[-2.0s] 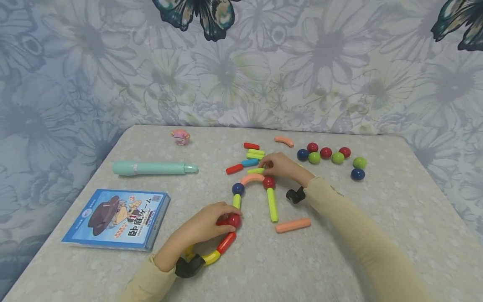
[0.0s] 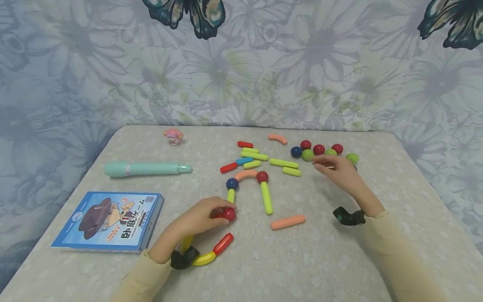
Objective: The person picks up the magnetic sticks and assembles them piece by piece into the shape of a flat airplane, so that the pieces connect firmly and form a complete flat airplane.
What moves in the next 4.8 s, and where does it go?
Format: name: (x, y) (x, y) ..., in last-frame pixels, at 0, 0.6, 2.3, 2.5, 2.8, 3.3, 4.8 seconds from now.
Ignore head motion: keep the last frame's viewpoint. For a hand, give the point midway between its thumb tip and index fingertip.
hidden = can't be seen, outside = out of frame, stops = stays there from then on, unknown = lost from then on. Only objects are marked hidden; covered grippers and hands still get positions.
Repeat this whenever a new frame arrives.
green magnetic ball: (352, 159) (352, 159) (352, 159) (327, 174) (283, 200) (275, 219) (273, 217)
left hand: (226, 216) (227, 215) (227, 216) (227, 216) (227, 216) (227, 216) (255, 180)
right hand: (305, 163) (321, 162) (346, 155) unknown

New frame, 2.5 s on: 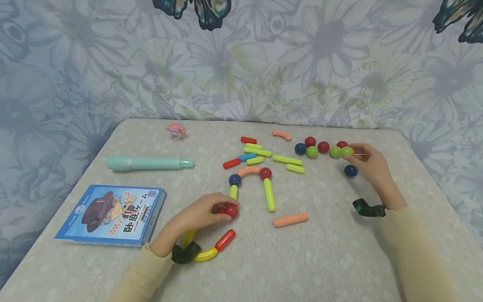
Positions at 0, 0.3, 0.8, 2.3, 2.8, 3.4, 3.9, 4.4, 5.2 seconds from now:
green magnetic ball: (332, 172) (287, 198) (278, 217) (276, 215) (276, 215) (274, 214) stops
left hand: (229, 213) (229, 212) (229, 212) (259, 177) (259, 174) (259, 170) (221, 208) (224, 215) (218, 215)

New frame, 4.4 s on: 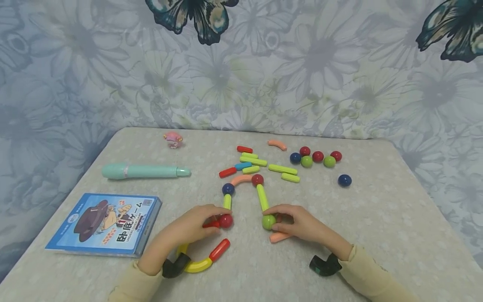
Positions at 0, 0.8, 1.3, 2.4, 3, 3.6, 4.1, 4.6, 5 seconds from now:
multicolored magnetic stick and ball assembly: (226, 219) (225, 220) (226, 219) (227, 221) (227, 222) (227, 223) (230, 221) (234, 217) (239, 204)
green magnetic ball: (269, 221) (268, 223) (268, 223) hidden hidden hidden (265, 218) (269, 217) (272, 205)
short lime magnetic stick: (291, 178) (290, 177) (269, 204) (246, 221) (246, 222) (244, 223) (248, 221) (252, 217) (256, 206)
left hand: (220, 223) (214, 223) (212, 226) (212, 228) (212, 229) (214, 229) (196, 246) (199, 247) (201, 236)
right hand: (262, 221) (286, 177) (265, 203) (242, 222) (241, 223) (240, 223) (254, 220) (262, 217) (265, 208)

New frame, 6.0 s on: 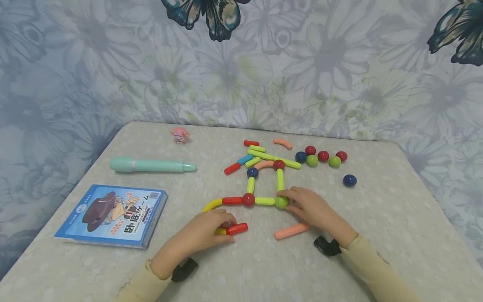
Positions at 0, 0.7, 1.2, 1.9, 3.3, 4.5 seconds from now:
green magnetic ball: (312, 160) (312, 160) (312, 160) (316, 182) (249, 228) (248, 231)
right hand: (275, 203) (295, 164) (303, 159) (307, 181) (242, 228) (246, 161)

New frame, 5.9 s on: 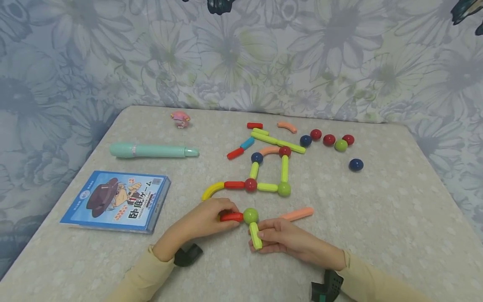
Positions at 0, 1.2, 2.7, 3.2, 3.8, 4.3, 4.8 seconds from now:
short lime magnetic stick: (255, 236) (252, 237) (249, 233) (247, 231) (244, 231) stops
dark blue magnetic ball: (306, 141) (306, 141) (257, 253) (251, 252) (240, 253) stops
left hand: (233, 220) (245, 218) (242, 215) (231, 209) (232, 209) (233, 193) (241, 180)

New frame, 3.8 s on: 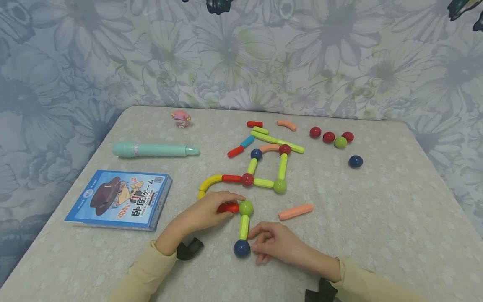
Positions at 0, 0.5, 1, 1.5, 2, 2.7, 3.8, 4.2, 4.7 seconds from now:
multicolored magnetic stick and ball assembly: (248, 180) (248, 180) (247, 178) (250, 171) stops
green magnetic ball: (280, 186) (280, 186) (280, 183) (281, 176) stops
short lime magnetic stick: (263, 183) (263, 183) (264, 181) (266, 174) stops
short lime magnetic stick: (244, 227) (244, 228) (243, 228) (242, 228) (242, 227) (249, 213) stops
green magnetic ball: (246, 208) (246, 210) (247, 209) (247, 210) (247, 210) (251, 199) (252, 195) stops
dark blue magnetic ball: (241, 248) (241, 248) (240, 249) (236, 249) (236, 247) (244, 238) (248, 233) stops
left hand: (233, 206) (234, 190) (242, 178) (243, 169) (230, 188) (219, 200) (248, 197) stops
right hand: (245, 240) (273, 185) (269, 184) (270, 177) (263, 194) (233, 245) (240, 236) (241, 234) (273, 143)

